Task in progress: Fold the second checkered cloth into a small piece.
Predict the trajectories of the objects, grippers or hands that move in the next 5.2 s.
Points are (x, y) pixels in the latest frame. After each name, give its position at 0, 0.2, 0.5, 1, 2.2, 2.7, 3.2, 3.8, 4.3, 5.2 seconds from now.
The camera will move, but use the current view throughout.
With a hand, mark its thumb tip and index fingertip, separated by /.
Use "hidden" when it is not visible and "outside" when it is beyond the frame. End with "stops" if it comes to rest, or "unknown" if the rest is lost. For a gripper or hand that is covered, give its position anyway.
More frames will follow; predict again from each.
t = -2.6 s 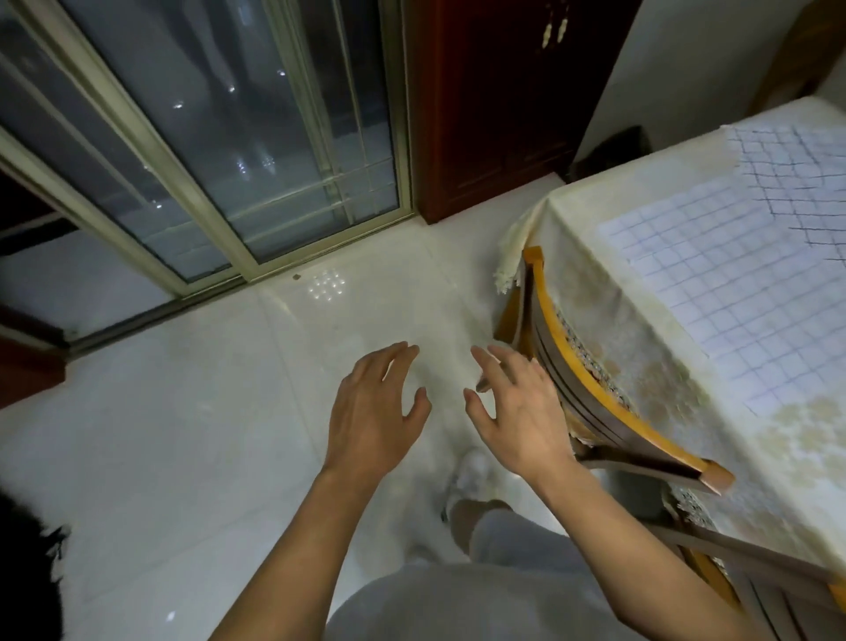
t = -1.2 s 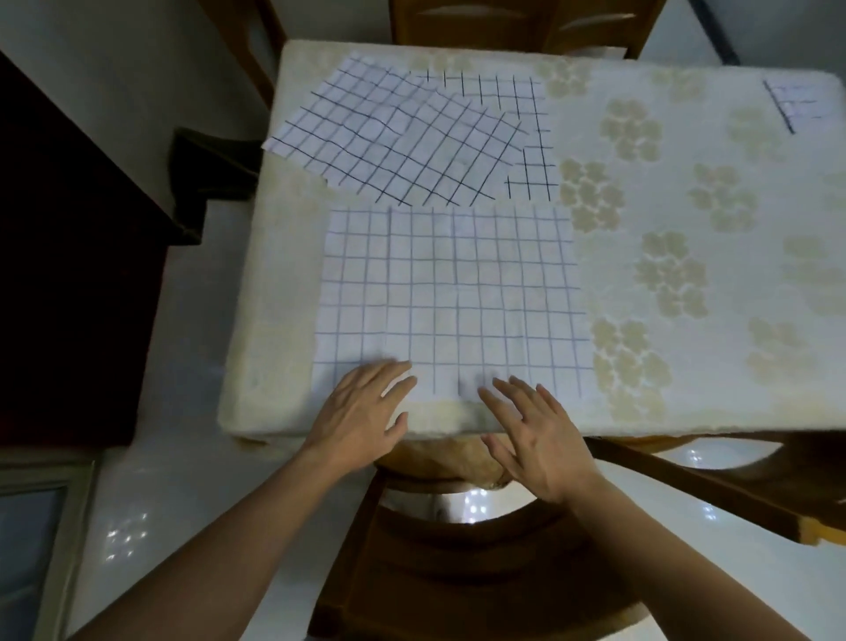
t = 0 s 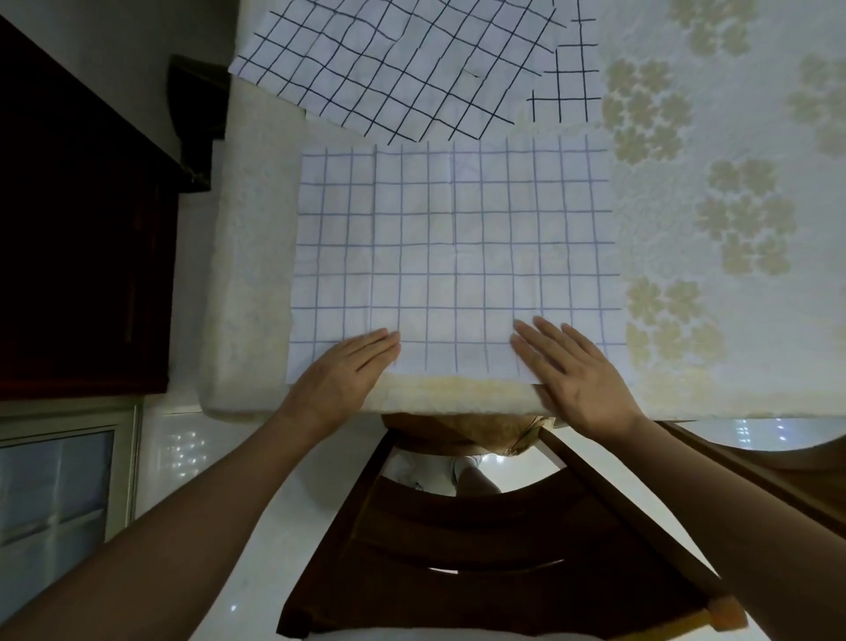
white checkered cloth: (456, 255) (453, 280) (459, 316) (456, 340) (449, 312) (447, 308) (444, 309) (446, 314) (462, 310) (482, 321)
left hand: (359, 376)/(391, 344) (353, 406)/(383, 373) (363, 444)/(381, 413) (368, 450)/(374, 418) (424, 316)/(406, 277) (441, 322)/(421, 279) (441, 307)/(425, 260) (393, 329)/(374, 282) (467, 316)/(472, 274) (612, 263)/(613, 267)
right hand: (535, 377)/(521, 336) (545, 401)/(528, 363) (564, 446)/(538, 405) (587, 428)/(565, 375) (487, 293)/(499, 248) (456, 311)/(468, 262) (443, 291)/(449, 248) (504, 309)/(520, 258) (589, 300)/(607, 259) (627, 298)/(637, 302)

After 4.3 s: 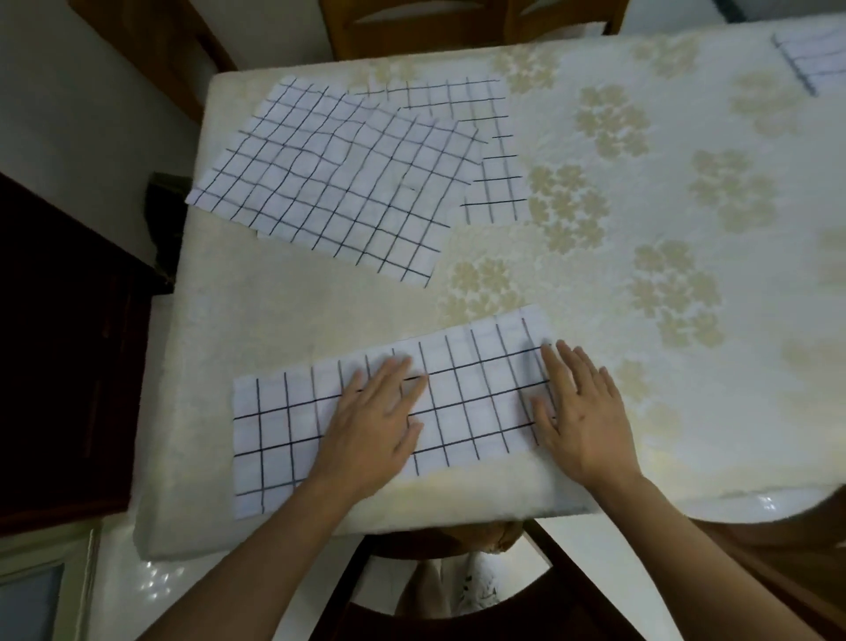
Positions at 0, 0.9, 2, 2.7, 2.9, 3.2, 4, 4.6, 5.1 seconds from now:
white checkered cloth: (420, 407) (462, 413) (490, 420) (376, 423) (363, 424) (365, 428) (386, 448) (405, 439) (378, 432)
left hand: (418, 422)/(421, 377) (557, 351)/(560, 354) (550, 335)/(590, 343) (290, 393)/(331, 401) (260, 405)/(305, 415) (296, 425)/(333, 408) (416, 410)/(452, 377) (410, 428)/(417, 367) (341, 470)/(327, 396)
right hand: (537, 394)/(550, 350) (577, 385)/(588, 387) (616, 386)/(605, 358) (319, 495)/(330, 444) (279, 495)/(307, 457) (310, 474)/(346, 444) (427, 432)/(475, 406) (432, 440)/(483, 409) (429, 444)/(471, 395)

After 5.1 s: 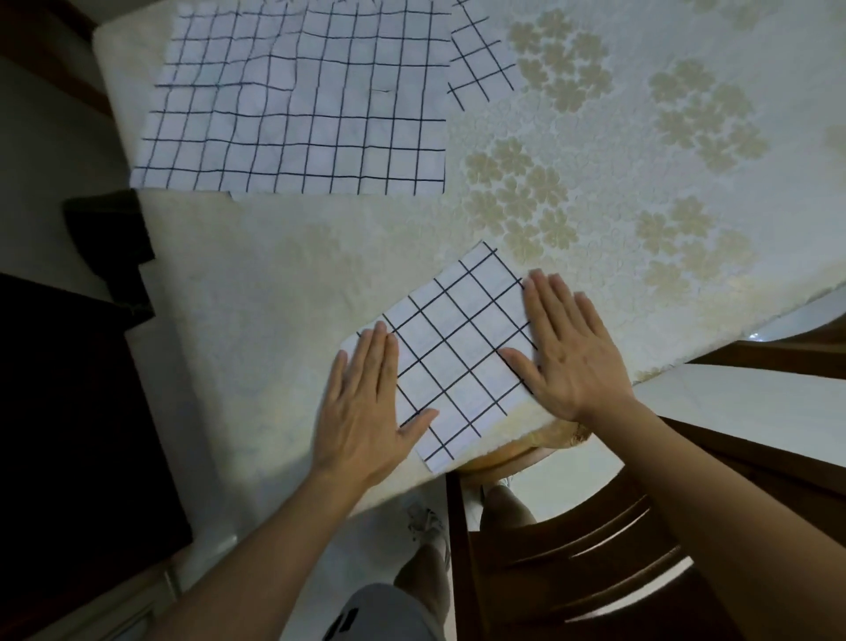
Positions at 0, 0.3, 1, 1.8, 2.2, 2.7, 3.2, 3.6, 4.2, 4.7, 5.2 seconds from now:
white checkered cloth: (452, 354) (457, 357) (466, 365) (515, 323) (499, 339) (492, 346) (501, 346) (484, 353) (486, 353) (488, 355) (489, 360)
left hand: (429, 405)/(383, 338) (420, 388)/(381, 323) (505, 281)/(533, 279) (557, 244)/(555, 241) (480, 304)/(511, 297) (437, 371)/(469, 357) (493, 340)/(511, 290) (467, 344)/(475, 289) (462, 327)/(450, 270) (428, 316)/(415, 314) (427, 322)/(416, 340)
right hand: (510, 347)/(535, 284) (521, 341)/(544, 281) (553, 333)/(570, 319) (596, 257)/(592, 251) (538, 370)/(537, 319) (512, 420)/(512, 378) (503, 352)/(534, 307) (488, 382)/(542, 330) (510, 374)/(559, 324) (563, 377)/(569, 388) (557, 377)/(554, 393)

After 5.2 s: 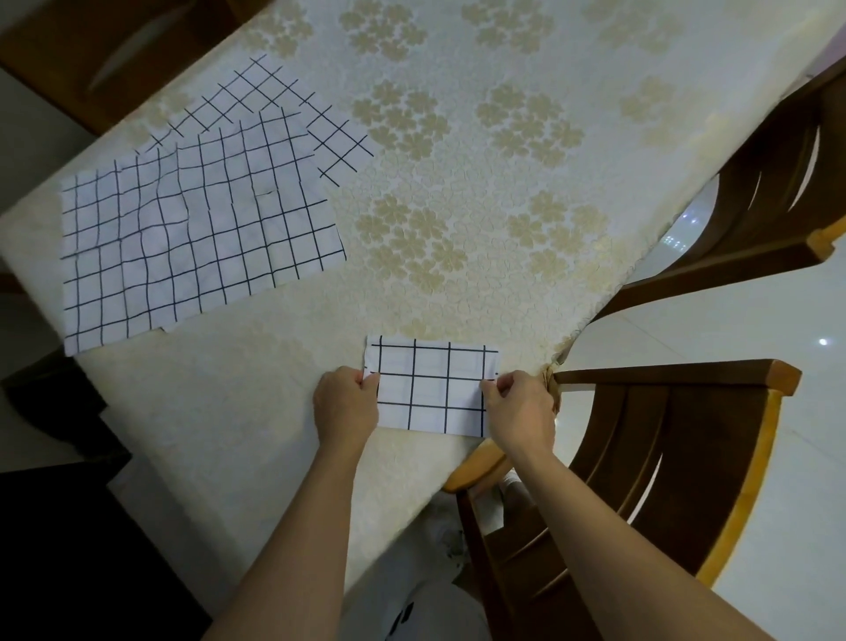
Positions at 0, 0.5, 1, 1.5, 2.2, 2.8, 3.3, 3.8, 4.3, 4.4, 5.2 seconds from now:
white checkered cloth: (431, 386) (422, 389) (415, 474) (487, 510) outside outside outside outside outside outside outside
left hand: (369, 374)/(366, 393) (353, 408)/(355, 404) (327, 489)/(347, 505) (388, 509)/(410, 513) (785, 392)/(797, 400) outside outside outside outside outside outside
right hand: (489, 378)/(492, 392) (495, 347)/(495, 362) (495, 421)/(498, 451) (596, 470)/(585, 489) outside outside outside outside outside outside outside

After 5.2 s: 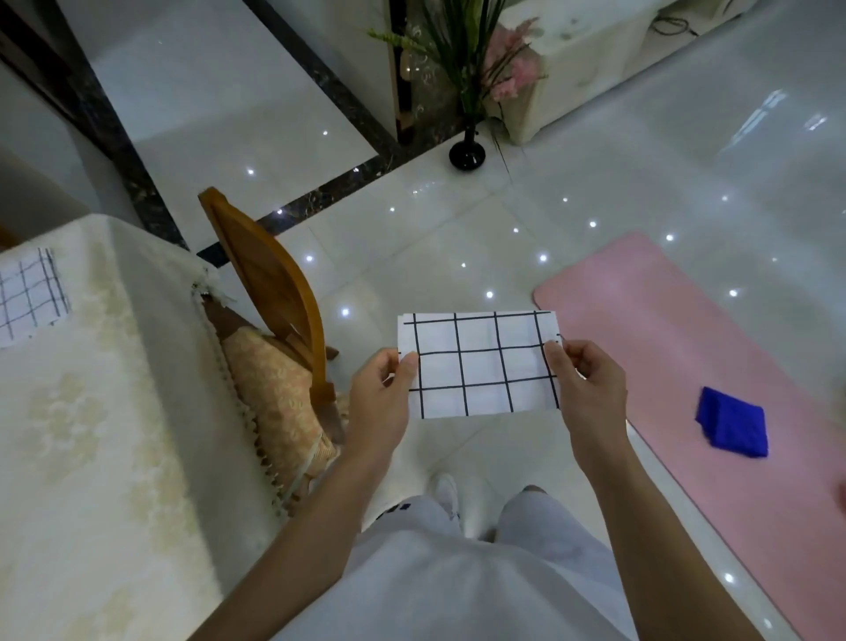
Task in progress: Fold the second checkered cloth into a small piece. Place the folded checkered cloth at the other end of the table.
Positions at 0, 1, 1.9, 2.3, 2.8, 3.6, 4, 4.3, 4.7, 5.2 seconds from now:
white checkered cloth: (480, 365) (412, 128) (192, 105) (113, 146) (50, 216) (39, 308) (22, 300) stops
left hand: (410, 351)/(411, 374) (371, 108)/(386, 123) (143, 98)/(160, 95) (66, 144)/(80, 142) (7, 225)/(22, 217) outside/(13, 331) outside outside outside (4, 220)/outside
right hand: (551, 342)/(548, 357) (448, 67)/(450, 78) (183, 41)/(188, 45) (82, 82)/(89, 86) (1, 160)/(10, 158) outside/(3, 264) outside outside outside outside

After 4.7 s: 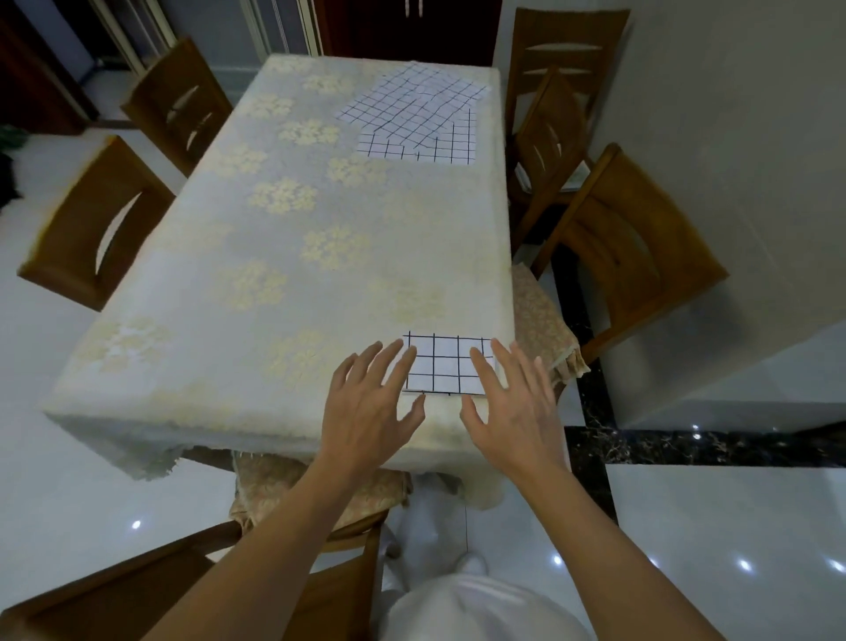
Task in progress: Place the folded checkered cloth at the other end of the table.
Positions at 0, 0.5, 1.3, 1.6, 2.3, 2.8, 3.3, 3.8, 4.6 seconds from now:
left hand: (418, 396)/(405, 353) (369, 432)/(354, 386) (260, 564)/(220, 531) outside outside outside outside outside outside
right hand: (470, 398)/(479, 356) (426, 432)/(437, 382) (329, 547)/(313, 492) (198, 633)/(175, 573) outside outside outside outside outside

